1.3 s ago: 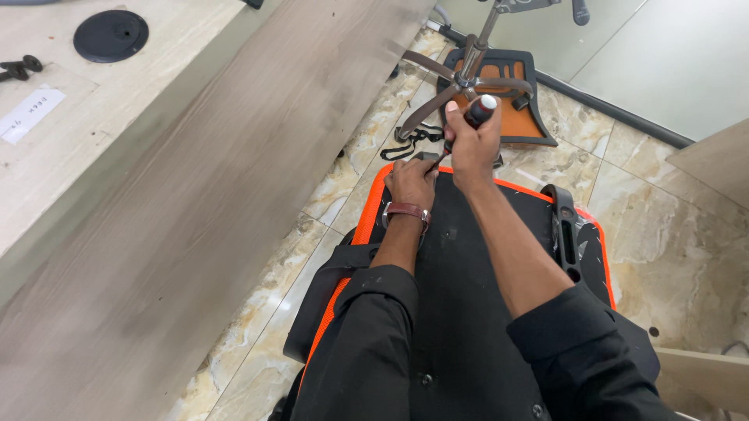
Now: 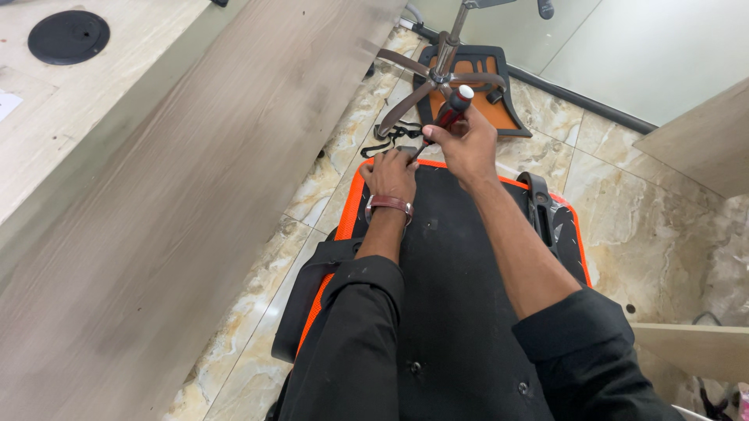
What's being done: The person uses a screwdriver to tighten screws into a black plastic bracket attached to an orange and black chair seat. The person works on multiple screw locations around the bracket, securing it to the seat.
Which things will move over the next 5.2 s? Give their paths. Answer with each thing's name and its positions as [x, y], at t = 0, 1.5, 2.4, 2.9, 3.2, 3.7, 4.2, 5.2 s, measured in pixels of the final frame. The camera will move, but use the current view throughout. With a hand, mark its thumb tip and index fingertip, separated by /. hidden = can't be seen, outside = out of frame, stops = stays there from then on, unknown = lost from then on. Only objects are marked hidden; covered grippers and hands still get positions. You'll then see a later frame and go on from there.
right hand: [428, 132]/[445, 114] [422, 131]/[438, 121] [443, 130]/[451, 97] [435, 129]/[445, 102] [432, 135]/[446, 120] [436, 130]/[449, 106] [436, 134]/[445, 108] [432, 138]/[450, 112]

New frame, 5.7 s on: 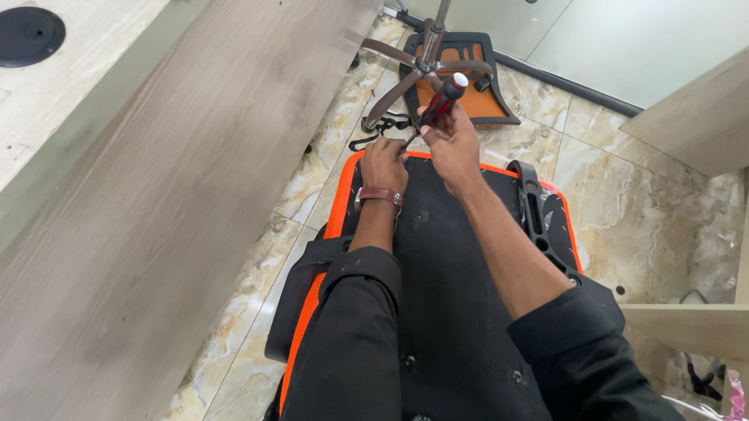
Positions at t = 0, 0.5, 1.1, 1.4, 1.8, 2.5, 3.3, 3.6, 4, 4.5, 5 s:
left hand: [404, 154]/[404, 146] [403, 155]/[403, 148] [404, 157]/[403, 150] [397, 161]/[405, 144] [397, 167]/[404, 140] [406, 151]/[404, 149] [409, 156]/[404, 151] [410, 150]/[409, 147] stops
right hand: [418, 127]/[429, 102] [422, 126]/[430, 107] [415, 129]/[430, 118] [425, 127]/[431, 98] [419, 127]/[428, 98] [411, 126]/[422, 101] [426, 121]/[435, 93] [425, 123]/[437, 110] [420, 131]/[434, 102] [422, 127]/[442, 108] [426, 133]/[443, 124]

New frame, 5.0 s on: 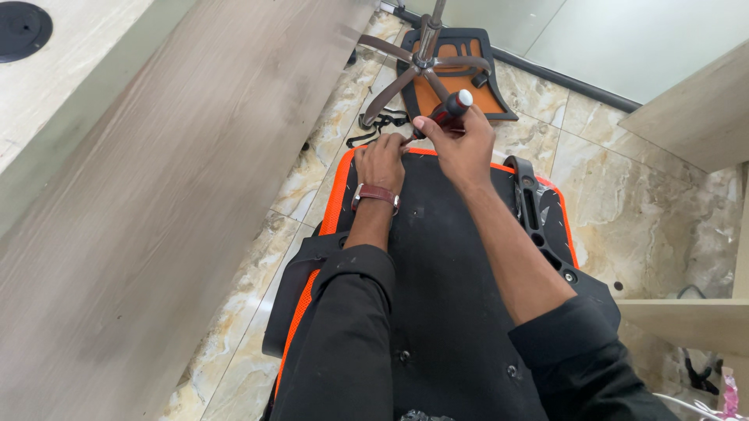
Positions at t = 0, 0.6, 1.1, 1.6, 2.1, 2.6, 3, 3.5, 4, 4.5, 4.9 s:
left hand: [405, 146]/[403, 142] [405, 150]/[398, 145] [403, 148]/[402, 146] [404, 147]/[401, 142] [396, 165]/[401, 141] [396, 167]/[397, 139] [396, 169]/[400, 142] [399, 157]/[401, 142] [408, 164]/[399, 142] [403, 178]/[401, 142] [401, 178]/[401, 138]
right hand: [424, 128]/[440, 120] [418, 132]/[445, 104] [419, 130]/[442, 106] [423, 129]/[440, 99] [423, 122]/[437, 104] [425, 117]/[439, 89] [424, 119]/[439, 99] [427, 118]/[442, 93] [429, 115]/[440, 93] [429, 117]/[442, 92] [427, 122]/[439, 98]

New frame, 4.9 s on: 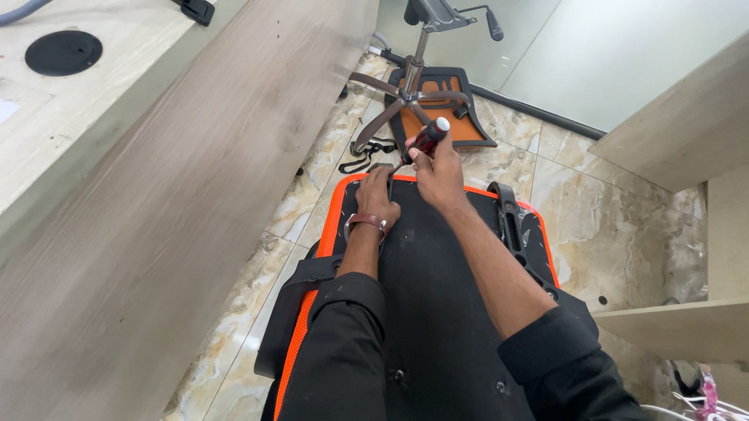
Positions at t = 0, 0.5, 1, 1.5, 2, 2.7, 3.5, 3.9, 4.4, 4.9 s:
left hand: [392, 203]/[391, 166] [392, 176]/[391, 170] stops

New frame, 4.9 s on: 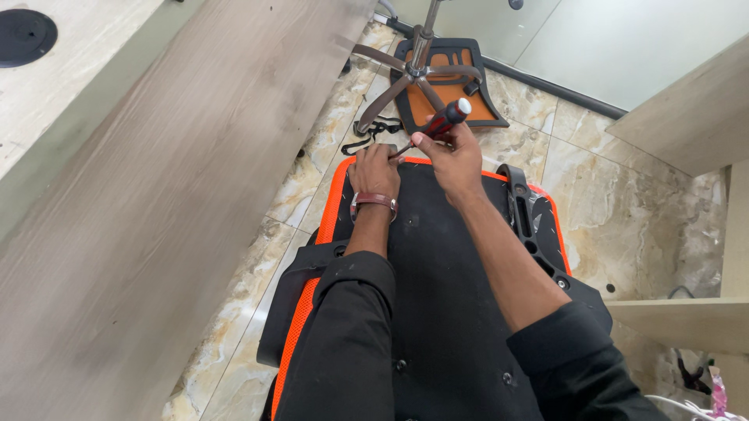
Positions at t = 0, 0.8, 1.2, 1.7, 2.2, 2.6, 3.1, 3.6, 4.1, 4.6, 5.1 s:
red and black screwdriver: [434, 126] [439, 122] [434, 116] [427, 116] [434, 114] [429, 120] [432, 117] [437, 118] [469, 125] [485, 173] [492, 197]
small black screw: hidden hidden hidden hidden hidden hidden hidden hidden hidden [419, 185] [424, 206]
left hand: [401, 157]/[394, 156] [399, 159]/[395, 152] [398, 157]/[394, 151] [396, 160]/[391, 153] [397, 160]/[395, 149] [400, 161]/[397, 151] [393, 160]/[389, 157] [398, 167]/[390, 156] [403, 163]/[400, 153] [413, 183]/[427, 171] [394, 198]/[400, 185]
right hand: [416, 140]/[428, 122] [425, 133]/[441, 99] [423, 131]/[436, 97] [416, 133]/[422, 108] [421, 131]/[430, 102] [411, 138]/[425, 112] [416, 133]/[433, 102] [430, 133]/[443, 100] [453, 128]/[483, 111] [473, 174]/[509, 157] [476, 198]/[521, 178]

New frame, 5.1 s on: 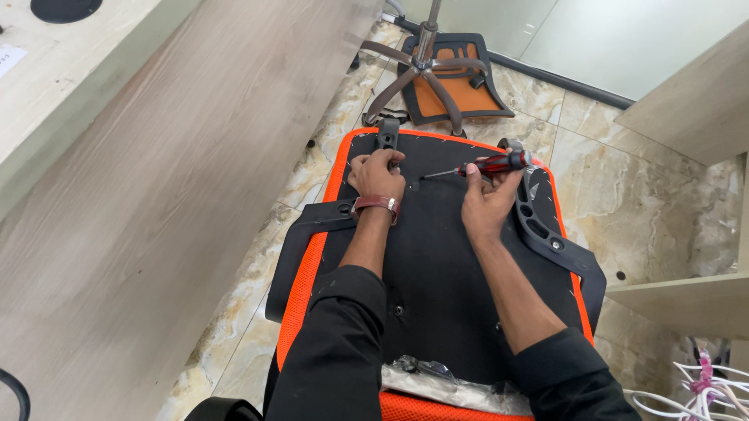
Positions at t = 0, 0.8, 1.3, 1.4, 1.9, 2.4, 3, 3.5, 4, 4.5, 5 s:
red and black screwdriver: [486, 166] [485, 198] [508, 208] [509, 208] [505, 212] [505, 206] [504, 209] [496, 206] [501, 181] [495, 176] [497, 165]
small black screw: [423, 177] [431, 189] [450, 189] [450, 189] [445, 190] [444, 187] [443, 187] [438, 186] [435, 182] stops
left hand: [395, 173]/[400, 160] [402, 187]/[400, 185] [423, 185]/[421, 186] [423, 188]/[420, 187] [418, 187]/[417, 186] [422, 192]/[417, 188] [425, 189]/[417, 188] [426, 187]/[419, 183] [433, 184]/[432, 180] [430, 190]/[432, 186] [431, 191]/[432, 184]
right hand: [471, 167]/[512, 146] [470, 201]/[510, 180] [494, 209]/[533, 194] [494, 209]/[533, 194] [489, 212]/[525, 198] [489, 208]/[522, 192] [488, 211]/[521, 196] [482, 208]/[509, 194] [488, 184]/[509, 170] [480, 183]/[510, 157] [482, 174]/[518, 142]

